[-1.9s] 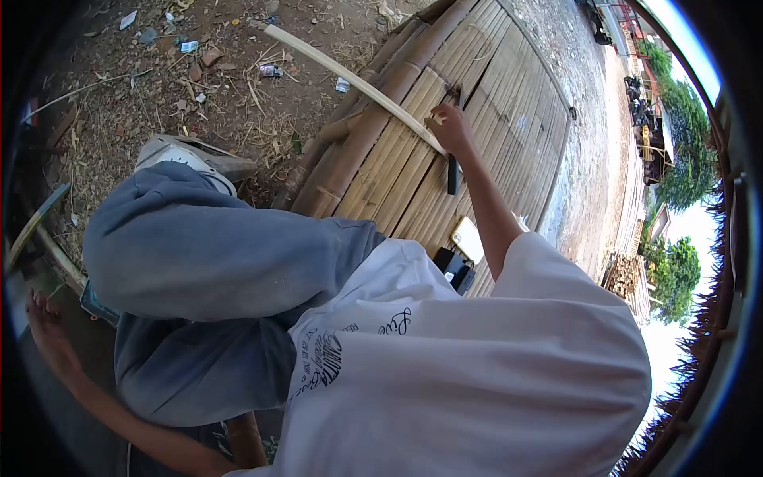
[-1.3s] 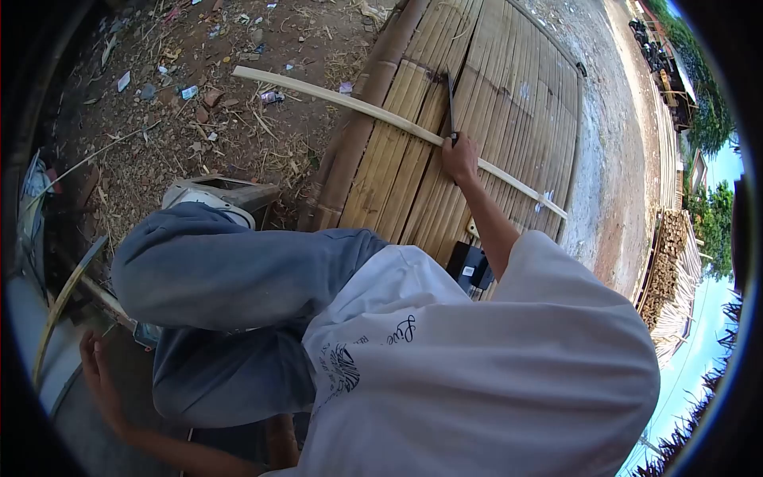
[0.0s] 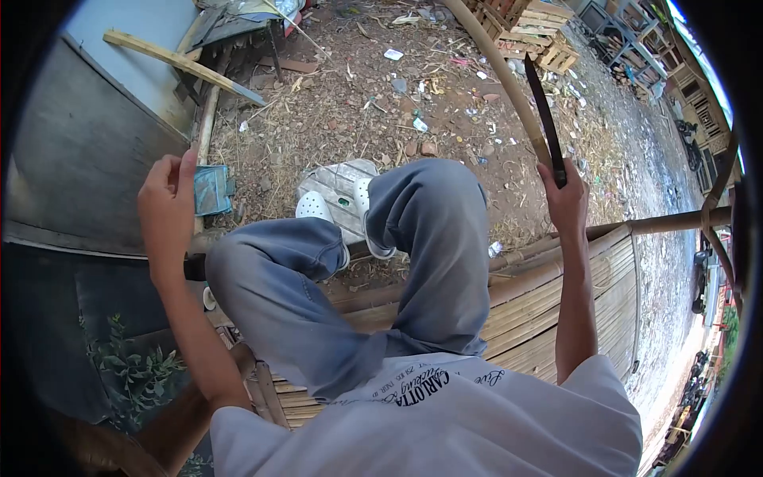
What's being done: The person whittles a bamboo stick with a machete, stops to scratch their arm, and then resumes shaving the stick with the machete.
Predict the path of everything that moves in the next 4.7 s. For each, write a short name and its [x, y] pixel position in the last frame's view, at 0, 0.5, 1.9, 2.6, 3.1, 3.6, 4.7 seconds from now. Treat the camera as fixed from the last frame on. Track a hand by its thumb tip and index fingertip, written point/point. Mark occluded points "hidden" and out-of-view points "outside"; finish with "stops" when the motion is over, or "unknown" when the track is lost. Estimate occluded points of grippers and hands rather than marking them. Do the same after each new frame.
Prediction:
long pale bamboo stick: [529, 125] [296, 97] [335, 95] [316, 120] [309, 127] stops
black-handled machete: [550, 129] [280, 69] [417, 35] [406, 48] [389, 67] [333, 97] [313, 108]
left hand: [189, 146]/[183, 173] [255, 152]/[225, 154] [254, 147]/[239, 175] [255, 172]/[229, 188] [265, 173]/[239, 192] [275, 161]/[247, 180] [280, 154]/[264, 185]
right hand: [542, 162]/[553, 171] [319, 97]/[337, 80] [426, 52]/[420, 67] [398, 78]/[400, 102] [390, 83]/[397, 110] [345, 113]/[362, 140] [335, 117]/[353, 144]

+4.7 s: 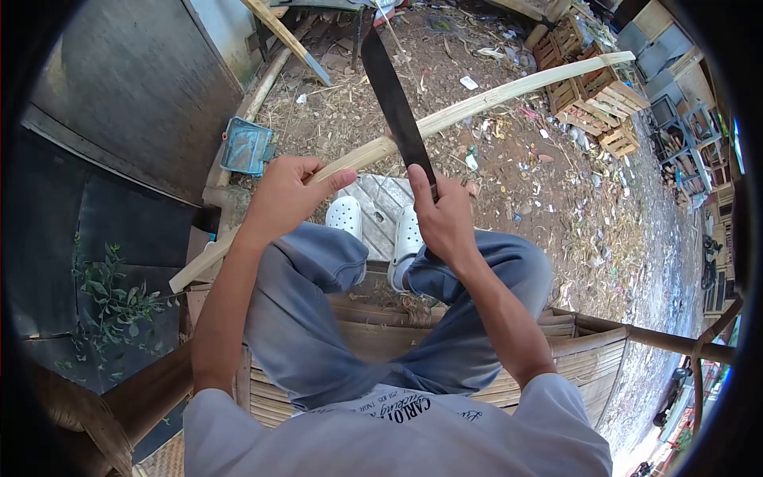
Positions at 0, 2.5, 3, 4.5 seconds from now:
long pale bamboo stick: [384, 145] [404, 202] [408, 180] [375, 141]
black-handled machete: [408, 137] [436, 199] [430, 180] [365, 120]
left hand: [354, 171]/[324, 193] [435, 128]/[436, 135] [435, 131]/[440, 137] [353, 99]/[355, 109]
right hand: [425, 154]/[429, 187] [416, 158]/[429, 148] [429, 144]/[441, 144] [334, 271]/[332, 261]

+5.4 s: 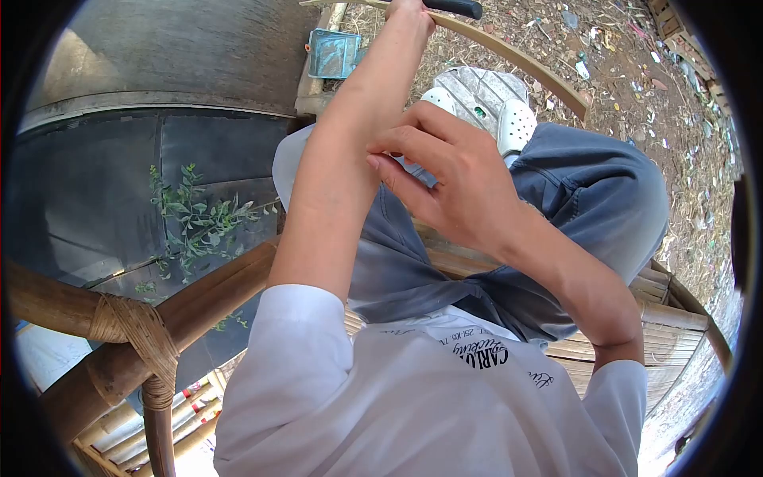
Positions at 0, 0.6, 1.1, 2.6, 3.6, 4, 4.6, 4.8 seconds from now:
long pale bamboo stick: [451, 23] [451, 26] [503, 51] hidden hidden hidden [256, 37] [260, 43]
black-handled machete: [439, 4] [438, 6] [453, 10] hidden hidden hidden hidden [276, 10]
right hand: [387, 159]/[384, 146] [433, 79]/[432, 75] [368, 72]/[378, 53] [516, 103]/[525, 93] unknown

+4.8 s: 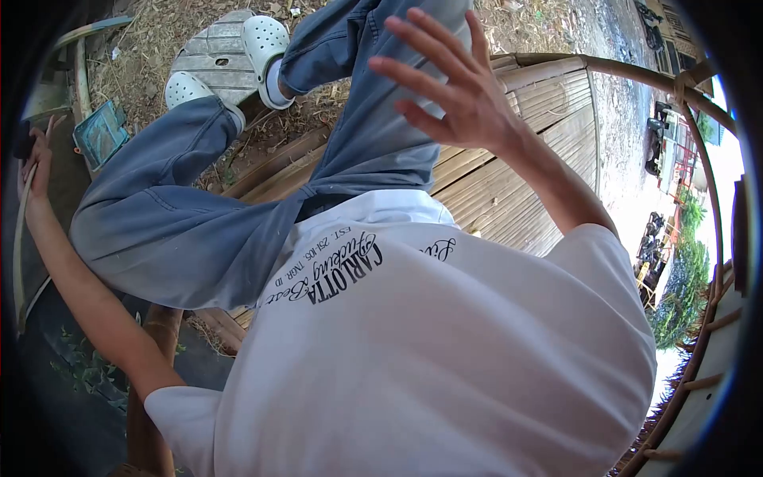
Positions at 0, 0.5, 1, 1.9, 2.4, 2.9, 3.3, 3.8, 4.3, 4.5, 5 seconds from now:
long pale bamboo stick: [29, 181] [68, 145] [90, 38] hidden hidden hidden hidden hidden outside outside outside
black-handled machete: hidden [53, 96] hidden [134, 22] hidden hidden hidden hidden hidden outside outside

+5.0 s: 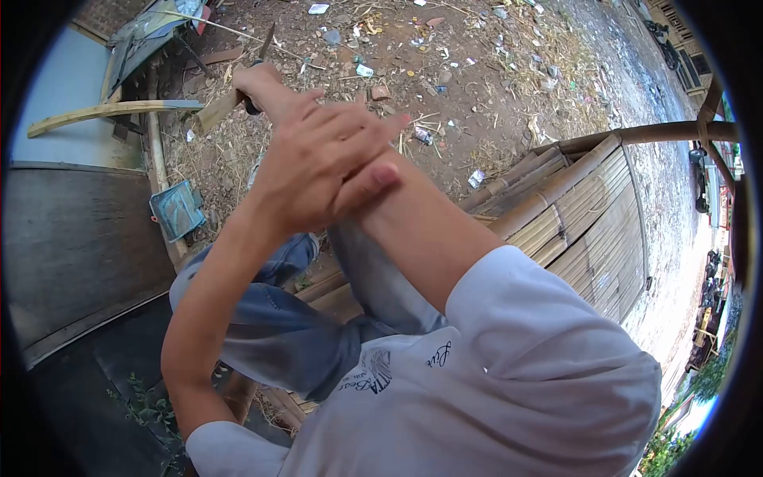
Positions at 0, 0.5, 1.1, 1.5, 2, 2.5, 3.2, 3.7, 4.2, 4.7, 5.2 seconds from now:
long pale bamboo stick: [224, 104] [209, 120] [170, 119] [260, 148] [343, 152] [346, 134] [339, 152] [333, 172] [329, 179] [353, 192] [430, 195]
black-handled machete: [259, 62] [220, 58] [183, 48] [320, 57] [331, 172] [340, 162] [343, 165] [351, 176] [449, 119] [419, 98] [462, 128]
left hand: [377, 162]/[377, 118] [203, 155]/[188, 166] [178, 275]/[186, 265] [224, 317]/[232, 312] [276, 272]/[266, 276] [296, 265]/[273, 279] [309, 265]/[290, 284] [314, 282]/[292, 300] [326, 284]/[284, 262] [308, 304]/[273, 255] [251, 197]/[210, 197]
right hand: [234, 80]/[246, 85] [204, 96]/[225, 87] [181, 73]/[191, 86] [313, 92]/[320, 102] [382, 227]/[395, 220] [398, 205]/[405, 200] [387, 208]/[408, 205] [401, 206]/[413, 202] [418, 146]/[414, 153] [384, 124]/[389, 114] [428, 147]/[424, 139]

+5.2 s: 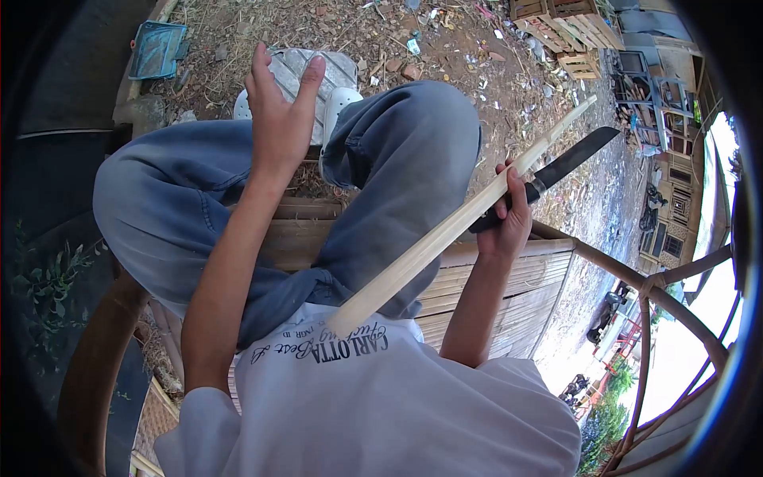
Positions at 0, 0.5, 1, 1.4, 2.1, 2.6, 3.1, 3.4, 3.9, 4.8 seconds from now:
long pale bamboo stick: [483, 200] [491, 191] [475, 130] [304, 140] [269, 187] [243, 213] [232, 206] [219, 221] [213, 233] [222, 222]
black-handled machete: [548, 175] [565, 185] [567, 112] [343, 77] [295, 127] [251, 199] [255, 170] [225, 195] [210, 232] [216, 238]
left hand: [358, 74]/[278, 35] [415, 128]/[363, 42] [344, 276]/[334, 248] [283, 266]/[303, 257] [311, 422]/[290, 348] [306, 417]/[284, 364] [219, 387]/[255, 359] [185, 374]/[239, 349] [196, 376]/[236, 349] [249, 417]/[244, 396]
right hand: [516, 167]/[508, 156] [526, 171]/[524, 160] [496, 99]/[484, 101] [298, 118]/[297, 125] [271, 156]/[275, 170] [302, 240]/[315, 238] [308, 217]/[321, 214] [272, 232]/[302, 234] [275, 251]/[295, 250] [292, 247]/[297, 236]

